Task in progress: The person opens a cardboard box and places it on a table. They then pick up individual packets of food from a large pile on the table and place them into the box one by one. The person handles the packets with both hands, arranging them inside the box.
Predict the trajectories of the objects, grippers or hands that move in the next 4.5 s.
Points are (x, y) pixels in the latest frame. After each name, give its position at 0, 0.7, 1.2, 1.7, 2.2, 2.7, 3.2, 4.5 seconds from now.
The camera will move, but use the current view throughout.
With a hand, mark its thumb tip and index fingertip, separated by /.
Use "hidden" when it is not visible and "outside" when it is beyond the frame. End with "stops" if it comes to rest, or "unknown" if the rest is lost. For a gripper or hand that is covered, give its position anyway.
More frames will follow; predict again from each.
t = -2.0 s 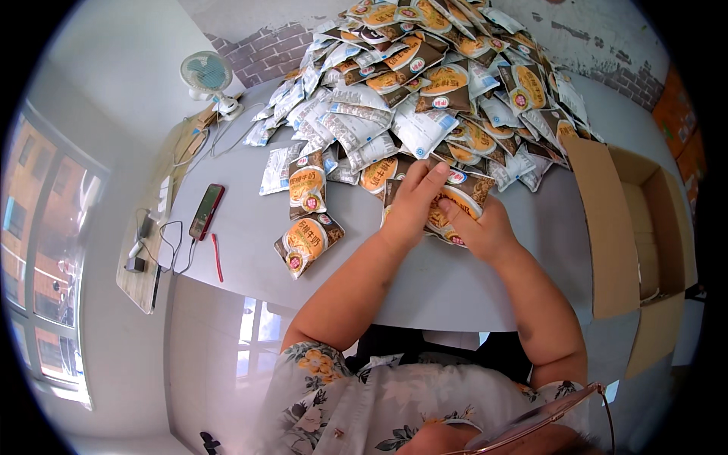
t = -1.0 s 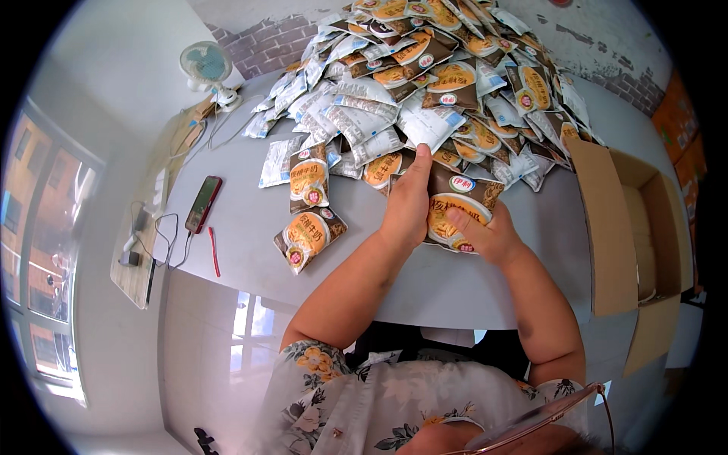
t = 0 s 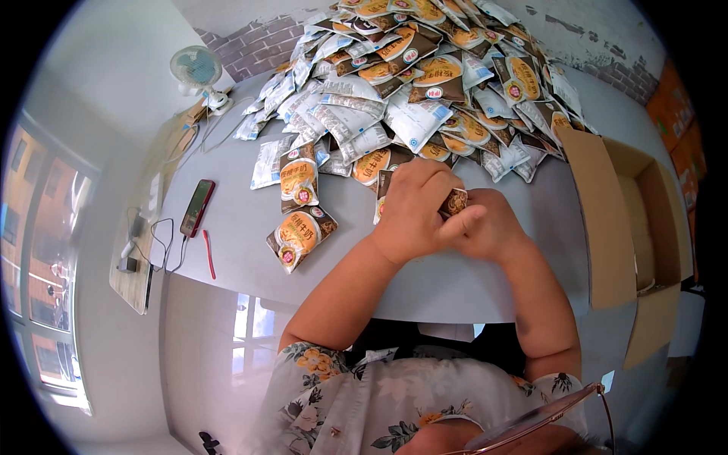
brown and white milk pouch: (450, 204) (442, 196) (455, 208) (456, 208) (445, 194) (462, 173) (464, 200) (464, 158)
left hand: (476, 212)/(455, 186) (407, 139)/(417, 157) (452, 169)/(449, 173) (458, 172)/(452, 183) (406, 153)/(422, 156) (449, 178)/(459, 172) (475, 216)/(473, 194) (465, 208)/(467, 196)
right hand: (443, 230)/(447, 217) (437, 197)/(444, 175) (469, 171)/(461, 172) (470, 162)/(464, 176) (490, 147)/(466, 172) (491, 152)/(481, 146) (493, 147)/(465, 150) (470, 162)/(461, 152)

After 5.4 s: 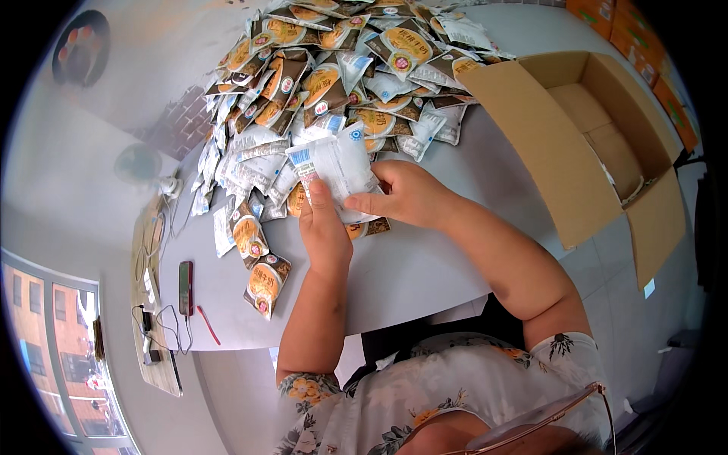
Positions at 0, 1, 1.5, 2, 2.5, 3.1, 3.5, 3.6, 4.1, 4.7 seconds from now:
brown and white milk pouch: (337, 173) (366, 204) (367, 204) (365, 202) (350, 192) (355, 200) (356, 203) (355, 204) (363, 215) (347, 205)
left hand: (310, 182)/(328, 166) (327, 184)/(351, 184) (324, 182)/(347, 183) (326, 179)/(348, 180) (304, 182)/(328, 171) (314, 176)/(336, 171) (316, 175)/(335, 169) (315, 175)/(335, 170) (342, 186)/(336, 172) (294, 168)/(321, 174)
right hand: (354, 205)/(362, 189) (361, 174)/(366, 177) (356, 180)/(362, 180) (361, 164)/(368, 188) (356, 179)/(364, 191) (348, 216)/(348, 203) (348, 215)/(347, 206) (348, 219)/(347, 207) (356, 236)/(369, 224) (359, 189)/(356, 181)

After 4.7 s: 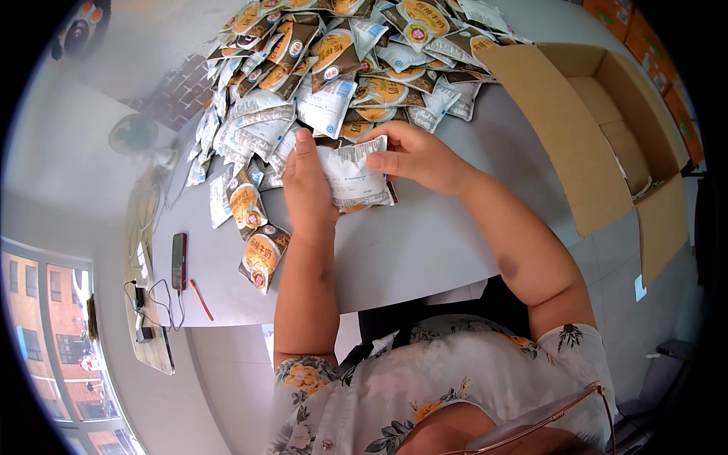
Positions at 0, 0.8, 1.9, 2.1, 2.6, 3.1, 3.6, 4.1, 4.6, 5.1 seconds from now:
brown and white milk pouch: (355, 174) (380, 179) (374, 147) (377, 152) (376, 154) (369, 153) (375, 138) (350, 122) (373, 161) (379, 173)
left hand: (301, 132)/(328, 140) (324, 139)/(347, 139) (378, 162)/(375, 135) (382, 166)/(380, 139) (378, 164)/(376, 138) (377, 162)/(375, 141) (367, 163)/(363, 149) (320, 153)/(314, 140) (322, 144)/(335, 144) (314, 139)/(346, 136)
right hand: (370, 156)/(365, 150) (377, 130)/(381, 160) (390, 114)/(383, 122) (394, 105)/(388, 127) (398, 103)/(389, 137) (401, 99)/(389, 143) (376, 130)/(365, 129) (382, 126)/(387, 107) (371, 151)/(369, 143) (365, 155)/(355, 150)

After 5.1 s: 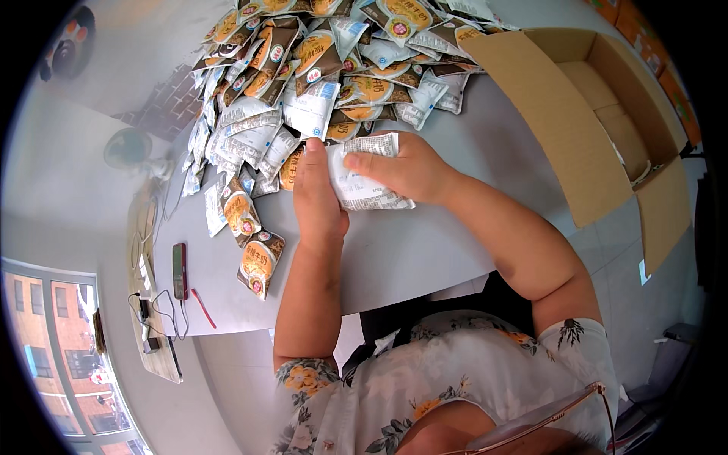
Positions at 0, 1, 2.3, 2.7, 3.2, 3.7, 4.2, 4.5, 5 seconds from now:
brown and white milk pouch: (369, 173) (355, 156) (362, 177) (368, 168) (372, 167) (373, 154) (375, 146) stops
left hand: (300, 143)/(334, 137) (309, 150)/(342, 136) (328, 143)/(355, 137) (328, 140)/(358, 134) (341, 140)/(360, 141) (346, 142)/(363, 136) (381, 159)/(376, 145) (382, 158)/(377, 147) (374, 157)/(372, 142)
right hand: (352, 156)/(342, 151) (367, 125)/(381, 148) (359, 135)/(359, 155) (366, 128)/(365, 150) (368, 128)/(371, 147) (376, 116)/(374, 128) (366, 131)/(356, 119) (364, 135)/(358, 123) (368, 141)/(360, 131)

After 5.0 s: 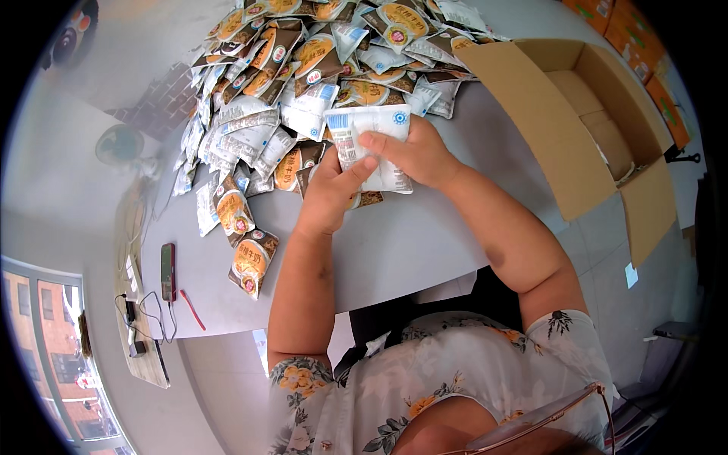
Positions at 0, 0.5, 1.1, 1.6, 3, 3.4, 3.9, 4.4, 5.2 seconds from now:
brown and white milk pouch: (370, 148) (370, 154) (507, 150) (662, 128) hidden hidden hidden hidden hidden
open cardboard box: (577, 121) (577, 121) (577, 121) (577, 121) (603, 126) (600, 122) (598, 126) (591, 132) (593, 132)
left hand: (370, 158)/(367, 145) (369, 157)/(367, 140) (330, 139)/(355, 146) (376, 159)/(374, 163) (388, 179)/(381, 177) (396, 181)/(388, 179) (398, 183)/(390, 180) (388, 167)/(379, 169) (395, 167)/(385, 169)
right hand: (365, 142)/(357, 132) (366, 141)/(356, 132) (533, 126)/(504, 111) (676, 115)/(660, 95) (576, 148)/(579, 135) (584, 145)/(583, 138) (561, 129)/(566, 126) (554, 102)/(562, 96) (480, 28)/(483, 29)

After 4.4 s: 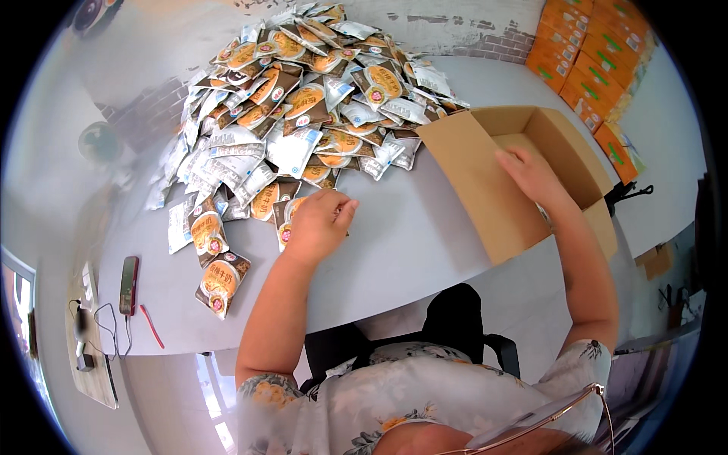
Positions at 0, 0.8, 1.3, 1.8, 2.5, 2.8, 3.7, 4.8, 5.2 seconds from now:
brown and white milk pouch: hidden (438, 90) (364, 82) (285, 170) (325, 181) (322, 189) (338, 202) (332, 197) (311, 183)
left hand: (355, 206)/(347, 207) (361, 207)/(352, 208) (345, 189)/(317, 159) (315, 184)/(307, 166) (310, 176)/(329, 185) (302, 184)/(323, 190) (331, 192)/(332, 196) (316, 189)/(326, 195) (290, 181)/(309, 193)
right hand: (499, 155)/(508, 151) (445, 92)/(447, 93) (390, 53)/(384, 59) (300, 176)/(295, 170) (322, 181)/(326, 174) (321, 182)/(324, 170) (337, 156)/(334, 166) (349, 142)/(328, 164) (311, 211)/(309, 206)

